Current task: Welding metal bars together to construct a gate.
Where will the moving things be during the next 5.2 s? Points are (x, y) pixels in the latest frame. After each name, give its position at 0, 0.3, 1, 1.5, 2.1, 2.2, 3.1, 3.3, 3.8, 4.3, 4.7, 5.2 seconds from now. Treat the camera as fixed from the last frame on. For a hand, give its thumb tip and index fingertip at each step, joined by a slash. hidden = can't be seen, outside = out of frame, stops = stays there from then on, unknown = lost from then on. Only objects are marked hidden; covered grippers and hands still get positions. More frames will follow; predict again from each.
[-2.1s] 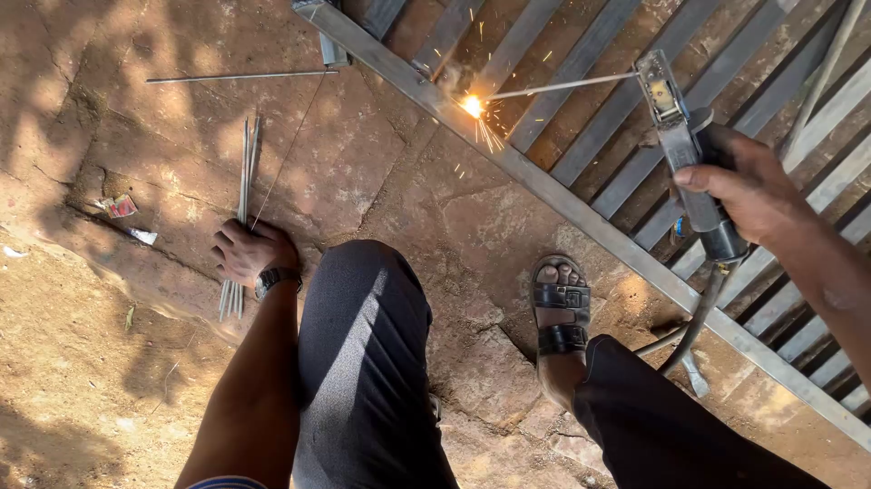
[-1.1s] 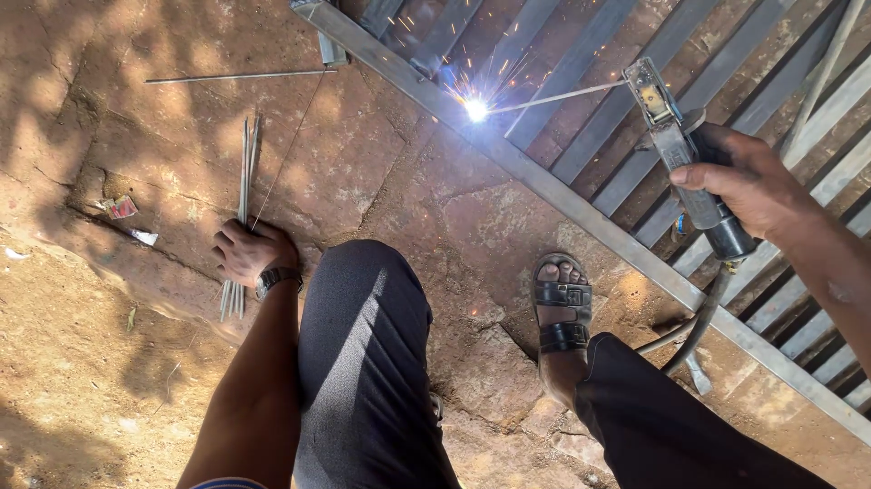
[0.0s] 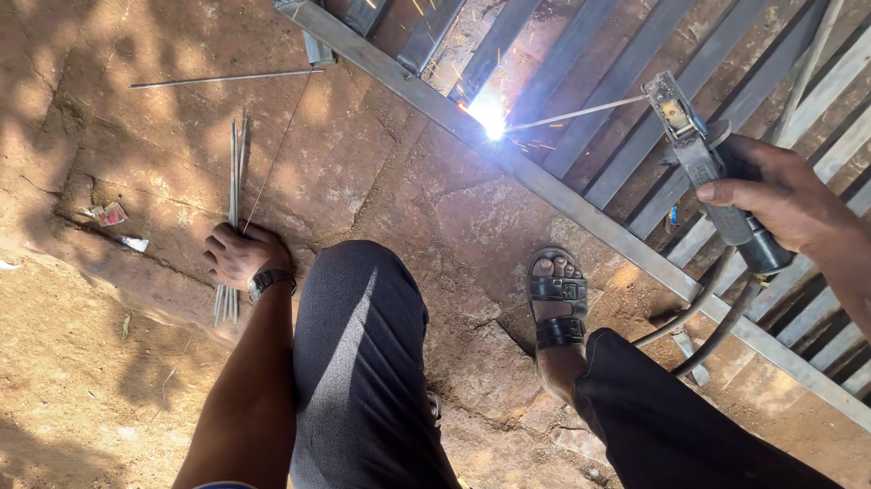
right hand: (705, 195)/(700, 168) (704, 195)/(705, 164) (708, 196)/(709, 171) (708, 195)/(703, 169) (711, 188)/(718, 152) (712, 192)/(716, 163) (705, 194)/(702, 165) (710, 192)/(712, 156) (710, 195)/(709, 164) (709, 196)/(707, 163) (706, 197)/(703, 160) (715, 200)/(715, 163)

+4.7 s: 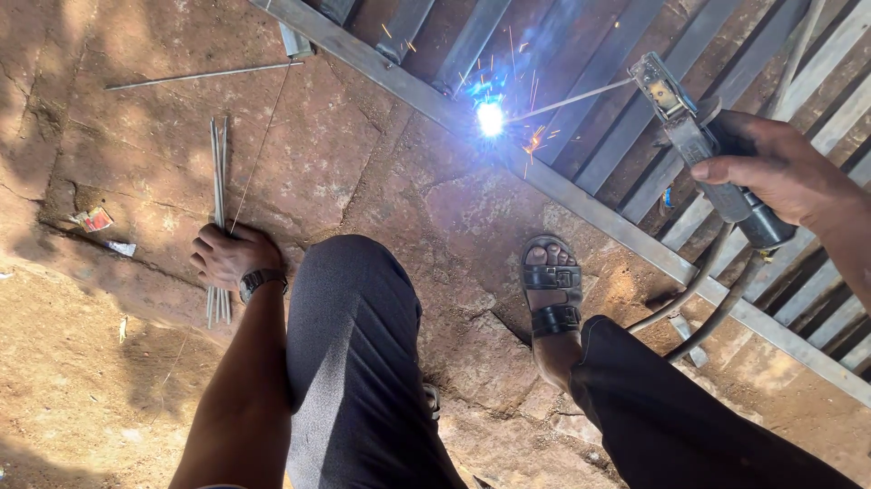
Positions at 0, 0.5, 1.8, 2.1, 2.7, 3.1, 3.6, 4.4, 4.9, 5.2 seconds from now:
right hand: (698, 174)/(694, 137) (708, 177)/(707, 140) (700, 175)/(705, 136) (704, 180)/(703, 148) (698, 182)/(701, 148) (695, 183)/(678, 140) (692, 183)/(681, 133) (700, 183)/(700, 144) (689, 187)/(694, 144) (703, 187)/(704, 153)

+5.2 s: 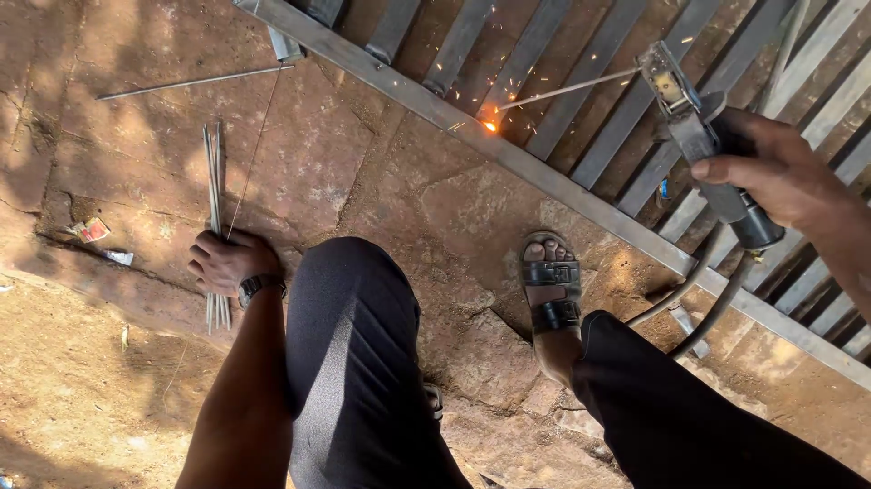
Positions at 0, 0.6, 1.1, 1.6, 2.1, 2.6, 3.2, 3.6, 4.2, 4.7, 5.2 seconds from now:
black welding electrode holder with rod: (702, 147) (697, 158) (694, 158) (731, 162) (733, 189) (723, 186) (730, 175) (739, 177) (733, 183) (730, 183) (737, 189)
right hand: (698, 174)/(698, 140) (687, 184)/(691, 151) (685, 183)/(688, 148) (725, 185)/(730, 150) (730, 210)/(729, 187) (719, 211)/(726, 170) (723, 202)/(730, 155) (731, 196)/(736, 160) (727, 202)/(728, 165) (726, 202)/(716, 170) (728, 210)/(733, 170)

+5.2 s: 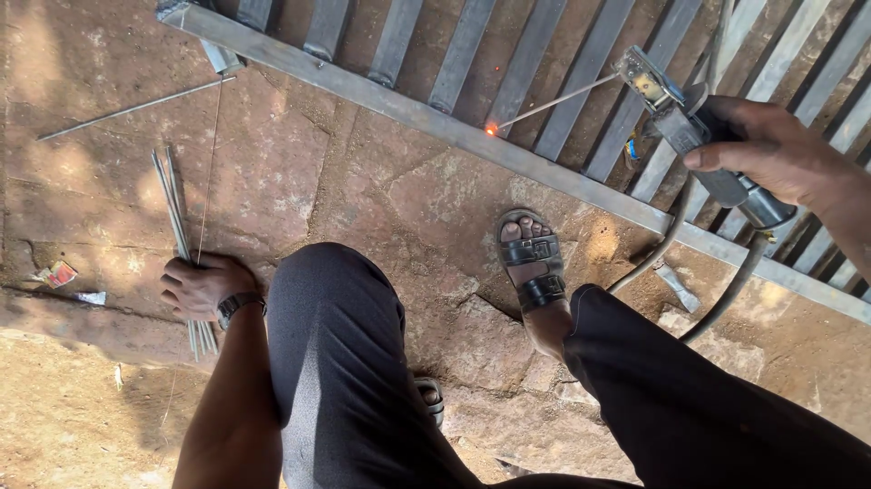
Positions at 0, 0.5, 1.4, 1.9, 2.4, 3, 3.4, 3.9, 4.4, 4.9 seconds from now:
right hand: (690, 164)/(691, 124) (681, 166)/(681, 137) (696, 163)/(698, 123) (687, 172)/(687, 138) (682, 173)/(680, 135) (689, 165)/(688, 129) (684, 177)/(688, 140) (677, 178)/(676, 137) (681, 172)/(684, 127) (686, 180)/(694, 135)

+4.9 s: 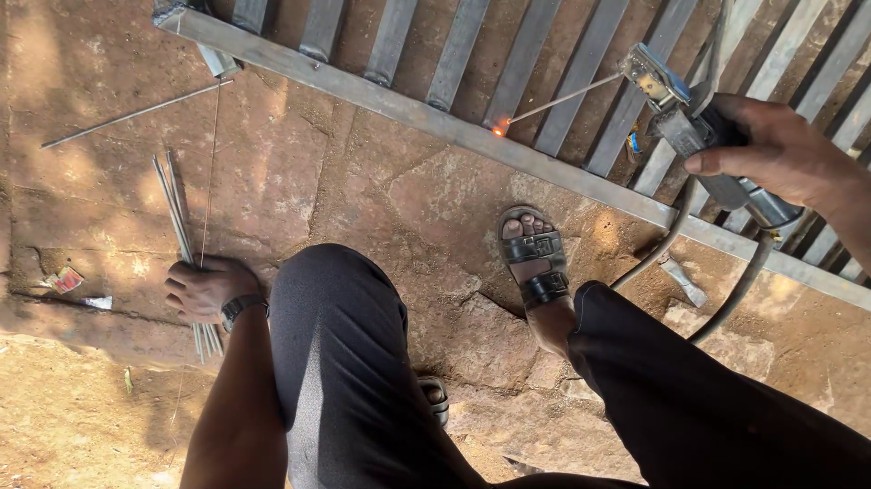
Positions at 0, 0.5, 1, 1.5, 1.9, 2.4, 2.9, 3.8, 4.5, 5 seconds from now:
black welding electrode holder with rod: (700, 141) (690, 143) (683, 147) (690, 143) (684, 148) (680, 152) (689, 148) (680, 153) (710, 178) (708, 172)
right hand: (691, 170)/(698, 125) (684, 173)/(691, 122) (669, 186)/(674, 142) (676, 187)/(690, 131) (670, 188)/(682, 155) (663, 194)/(672, 152) (676, 189)/(686, 148) (655, 193)/(649, 148) (696, 217)/(705, 185) (694, 211)/(699, 177)

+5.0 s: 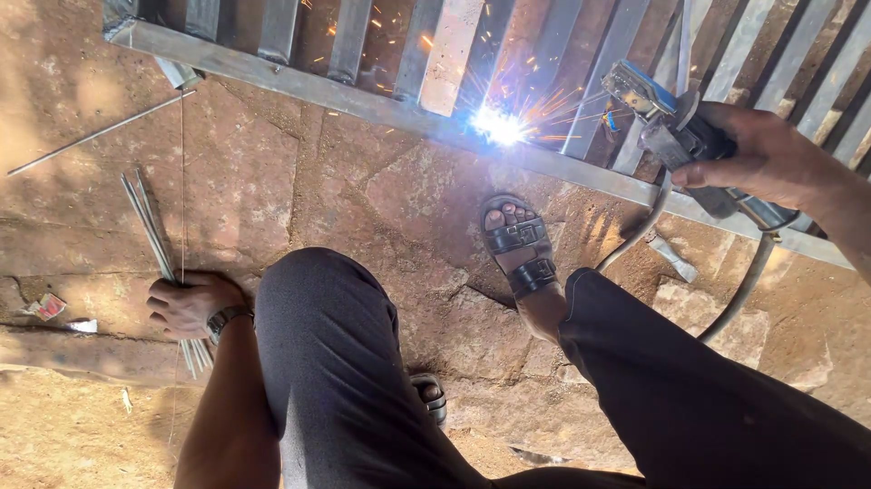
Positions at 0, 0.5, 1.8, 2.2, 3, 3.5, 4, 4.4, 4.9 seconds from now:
right hand: (676, 184)/(679, 150) (674, 176)/(690, 143) (681, 165)/(688, 143) (693, 166)/(698, 137) (683, 173)/(694, 135) (675, 166)/(676, 138) (687, 176)/(694, 139) (680, 177)/(691, 156) (674, 180)/(690, 158)

